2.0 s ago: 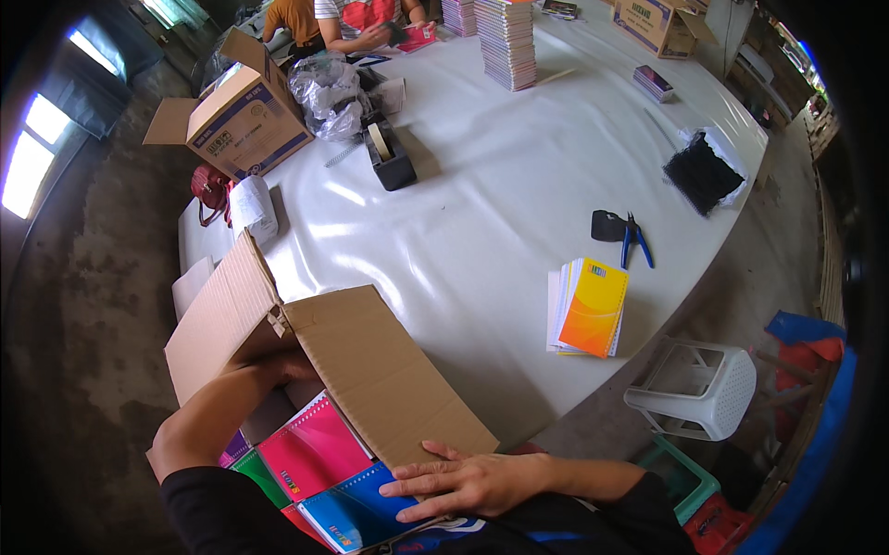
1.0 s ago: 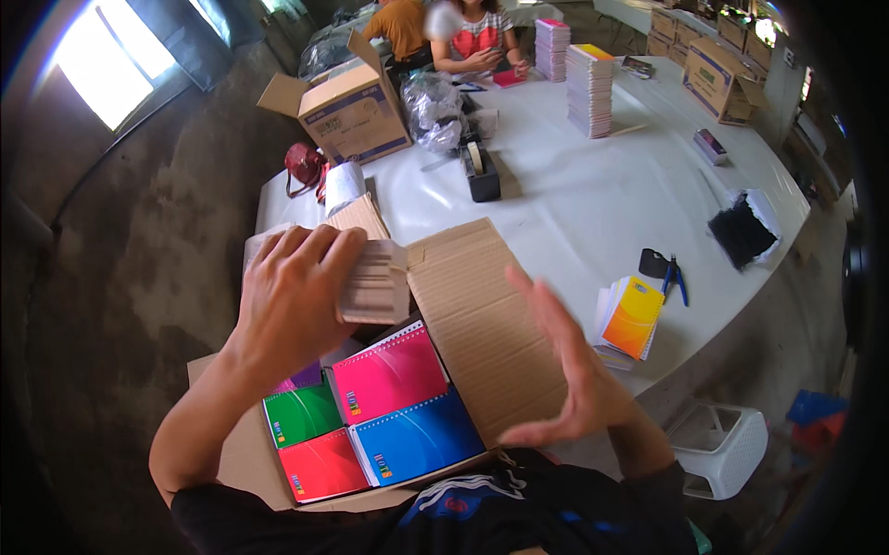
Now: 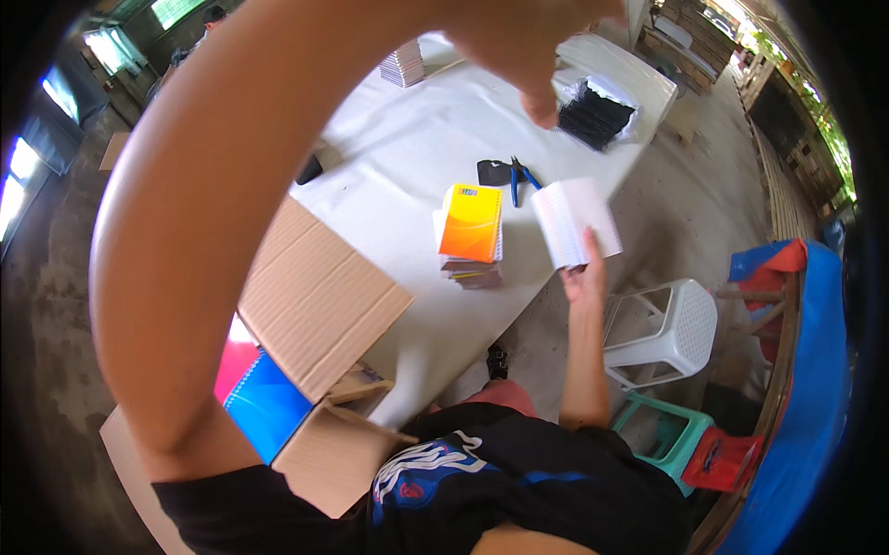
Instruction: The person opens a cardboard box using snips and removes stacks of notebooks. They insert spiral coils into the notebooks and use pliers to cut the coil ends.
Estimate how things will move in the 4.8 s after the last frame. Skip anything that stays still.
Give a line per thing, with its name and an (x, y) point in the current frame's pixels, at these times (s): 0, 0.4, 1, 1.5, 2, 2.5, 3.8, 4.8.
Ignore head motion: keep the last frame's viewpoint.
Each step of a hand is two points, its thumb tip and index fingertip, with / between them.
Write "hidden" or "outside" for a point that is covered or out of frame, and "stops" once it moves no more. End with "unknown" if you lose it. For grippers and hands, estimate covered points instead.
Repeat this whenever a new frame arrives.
stack of yellow-orange notebooks: (471, 229) (471, 229) (453, 245) (435, 248) (485, 168) (543, 163) (534, 181) (534, 181)
stack of white punched notebooks: (575, 222) (528, 216) (532, 223) (532, 223) (532, 223) (532, 223) (532, 223) hidden
left hand: (544, 127)/(599, 38) (510, 113)/(440, 55) (435, 245)/(425, 250) (411, 258)/(425, 254) (456, 182)/(467, 186) (528, 167)/(530, 183) (584, 499)/(601, 402) (290, 538)/(222, 490)
right hand: (585, 230)/(581, 227) (534, 216)/(537, 226) (488, 239)/(479, 254) (468, 225)/(478, 247) (501, 169)/(505, 190) (544, 174)/(524, 183) (650, 94)/(652, 67) (242, 317)/(262, 299)

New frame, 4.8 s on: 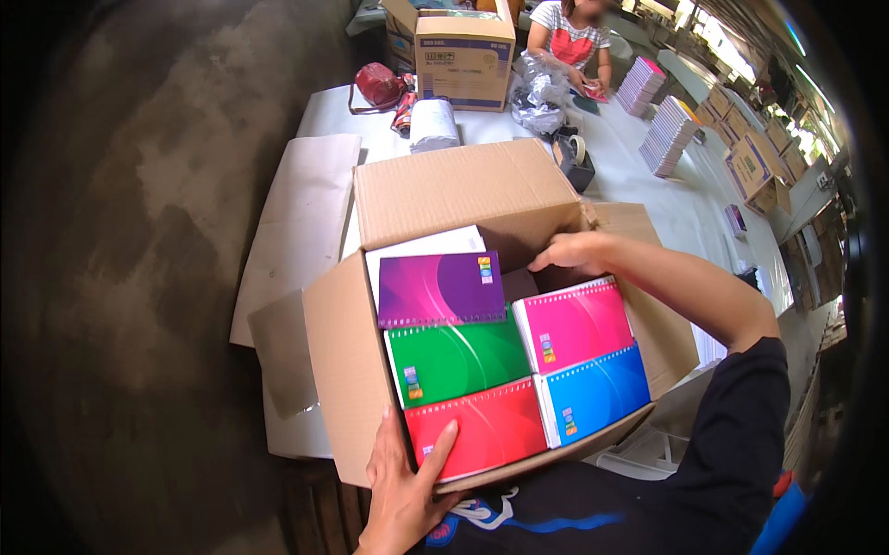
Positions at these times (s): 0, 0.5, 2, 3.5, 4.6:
left hand: (466, 497)/(452, 426) (413, 503)/(440, 466) (429, 512)/(442, 471) (429, 500)/(454, 465) (430, 512)/(441, 472)
right hand: (530, 269)/(536, 264) (537, 283)/(538, 288) (496, 321)/(486, 312) (501, 306)/(495, 294) (517, 313)/(505, 257)

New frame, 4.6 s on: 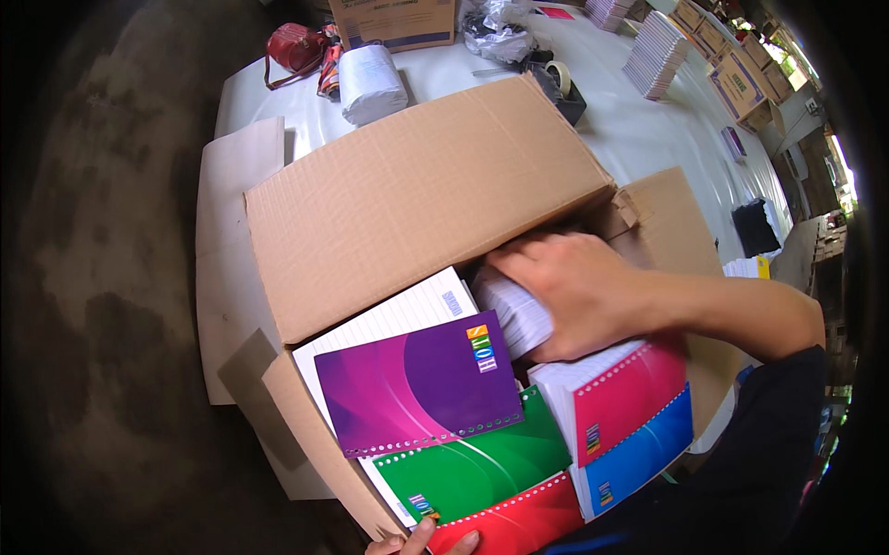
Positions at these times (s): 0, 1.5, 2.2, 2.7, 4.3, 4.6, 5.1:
stack of yellow-orange notebooks: (753, 269) (753, 269) (753, 269) (753, 269) (728, 276) (734, 244) (735, 214)
stack of white punched notebooks: (514, 308) (802, 375) (685, 376) (670, 337) (672, 279) (679, 247) (679, 224)
left hand: outside/(468, 535) (344, 468)/(305, 441) (716, 442)/(695, 370) (681, 345)/(635, 304) (684, 293)/(647, 261) (678, 261)/(646, 232) (680, 232)/(644, 203)
right hand: (531, 348)/(505, 270) (821, 406)/(822, 377) (703, 354)/(688, 345) (699, 312)/(672, 297) (722, 274)/(700, 270) (727, 248)/(711, 239) (723, 220)/(706, 213)

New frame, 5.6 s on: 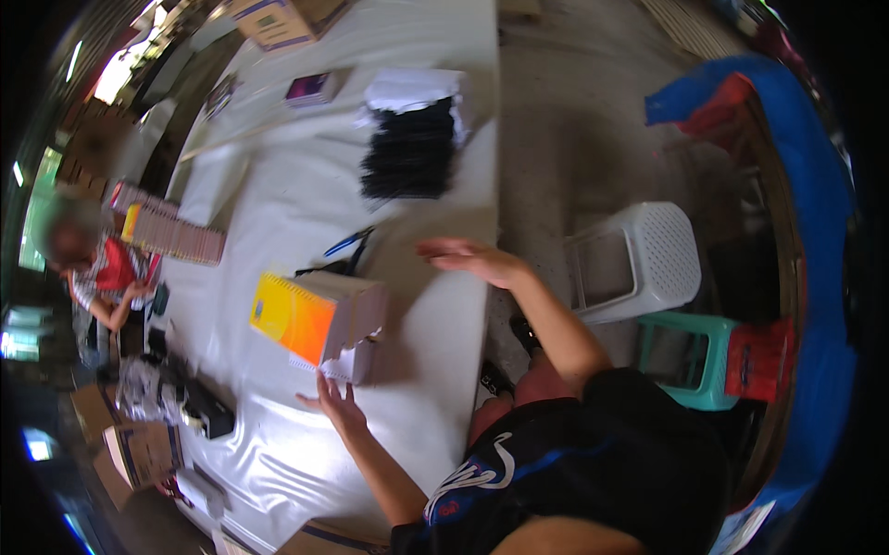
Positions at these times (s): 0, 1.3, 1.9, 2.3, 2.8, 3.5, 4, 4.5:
white plastic stool: (640, 261) (621, 273) (573, 270) (566, 265) hidden hidden hidden hidden
left hand: (317, 377)/(298, 396) (491, 350)/(450, 323) (487, 349)/(456, 320) (486, 345)/(462, 316) (491, 335)/(464, 308) (496, 328)/(459, 310) (498, 338)/(461, 314) (508, 371)/(472, 341)
right hand: (441, 256)/(425, 251) (604, 314)/(599, 302) (526, 307)/(522, 294) (558, 198)/(562, 184) (469, 182)/(466, 153) (493, 197)/(502, 167) (409, 231)/(373, 208) (423, 157)/(392, 153)

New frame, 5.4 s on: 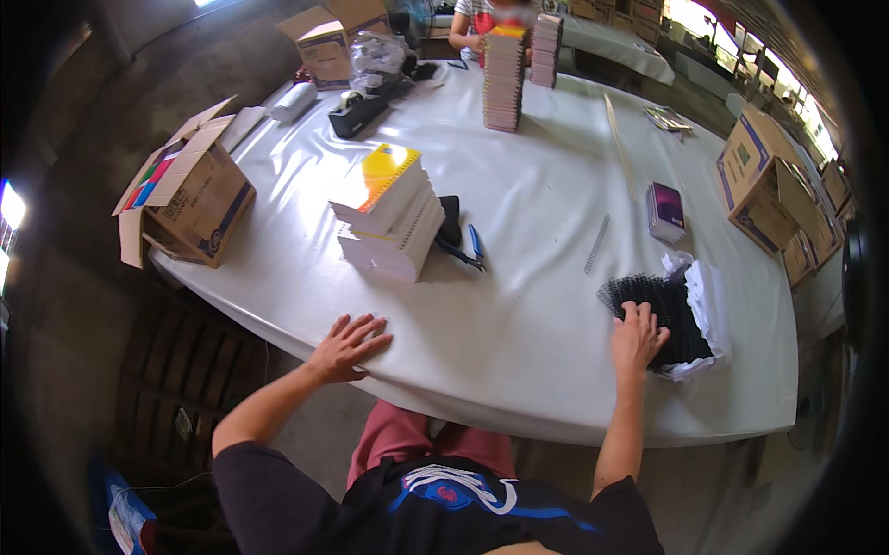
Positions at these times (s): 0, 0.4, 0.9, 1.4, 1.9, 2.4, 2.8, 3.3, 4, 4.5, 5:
stack of yellow-orange notebooks: (386, 185) (386, 185) (386, 185) (386, 185) (429, 189) (455, 193) (442, 185) (425, 184) (458, 188) (489, 199) (460, 267)
stack of white punched notebooks: (410, 243) (410, 243) (410, 243) (410, 243) (411, 257) (387, 247) stops
stack of white punched notebooks: (361, 250) (361, 250) (361, 250) (367, 235) (377, 228) (370, 236) stops
blue-handled pliers: (471, 253) (471, 253) (471, 253) (528, 271) (541, 268) stops
black spiral coil: hidden hidden (579, 266) (551, 245) (483, 233) (521, 236) (513, 232) (494, 222) (486, 203) (526, 204) (514, 256)
left hand: (364, 377)/(389, 336) (376, 323)/(319, 252) (385, 277)/(358, 215) (381, 270)/(369, 218) (394, 274)/(382, 221) (394, 266)/(358, 198) (422, 208)/(431, 189) (402, 167)/(407, 149) (427, 193)/(437, 188) (438, 211)/(446, 194) (371, 316)/(314, 234)
right hand: (617, 322)/(626, 312) (635, 309)/(638, 304) (559, 260)/(561, 253) (541, 262)/(552, 254) (476, 193)/(464, 218) (504, 207)/(504, 217) (493, 198)/(482, 205) (474, 177)/(473, 197) (461, 178)/(471, 199) (501, 190)/(499, 193) (477, 289)/(490, 232)

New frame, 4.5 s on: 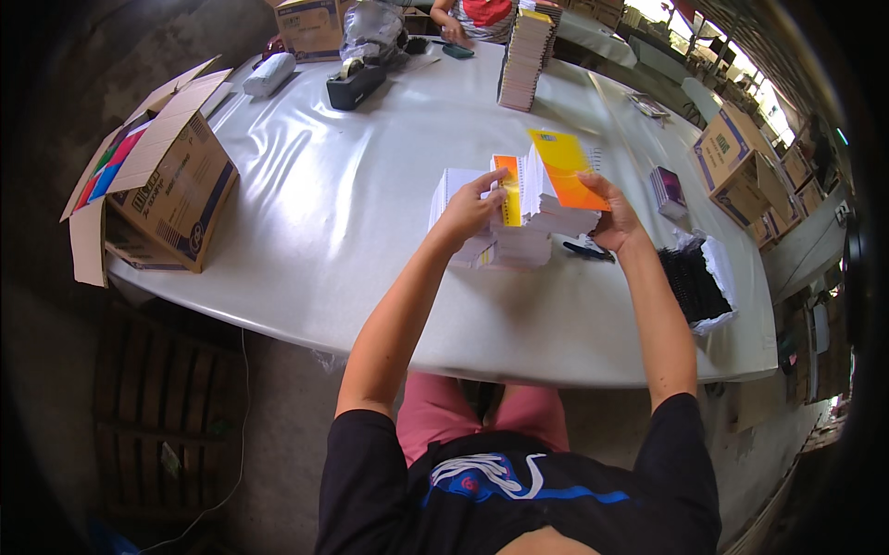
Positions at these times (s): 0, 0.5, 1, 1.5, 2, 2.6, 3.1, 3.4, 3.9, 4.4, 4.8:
stack of yellow-orange notebooks: (565, 180) (580, 249) (507, 295) (508, 279) (509, 286) (503, 277) (501, 257) stops
black spiral coil: (600, 187) (593, 236) (583, 286) (568, 301) (521, 363) (561, 314) (551, 286) (616, 299) (562, 288) (606, 334) (573, 332)
single yellow-orange notebook: hidden hidden hidden hidden hidden hidden hidden hidden (518, 284) (506, 320) (496, 330)
left hand: (508, 190)/(505, 172) (486, 309)/(389, 213) (497, 327)/(455, 252) (508, 305)/(476, 248) (497, 305)/(463, 250) (482, 311)/(419, 227) (481, 282)/(434, 207) (509, 287)/(515, 251) (502, 291)/(517, 276) (521, 328)/(524, 304) (534, 342)/(511, 327)
right hand: (584, 173)/(565, 174) (603, 269)/(596, 215) (550, 327)/(569, 253) (536, 302)/(547, 277) (512, 366)/(552, 323) (527, 312)/(547, 248) (523, 285)/(533, 231) (610, 280)/(612, 257) (542, 299)/(553, 271) (598, 318)/(597, 287) (560, 336)/(560, 317)

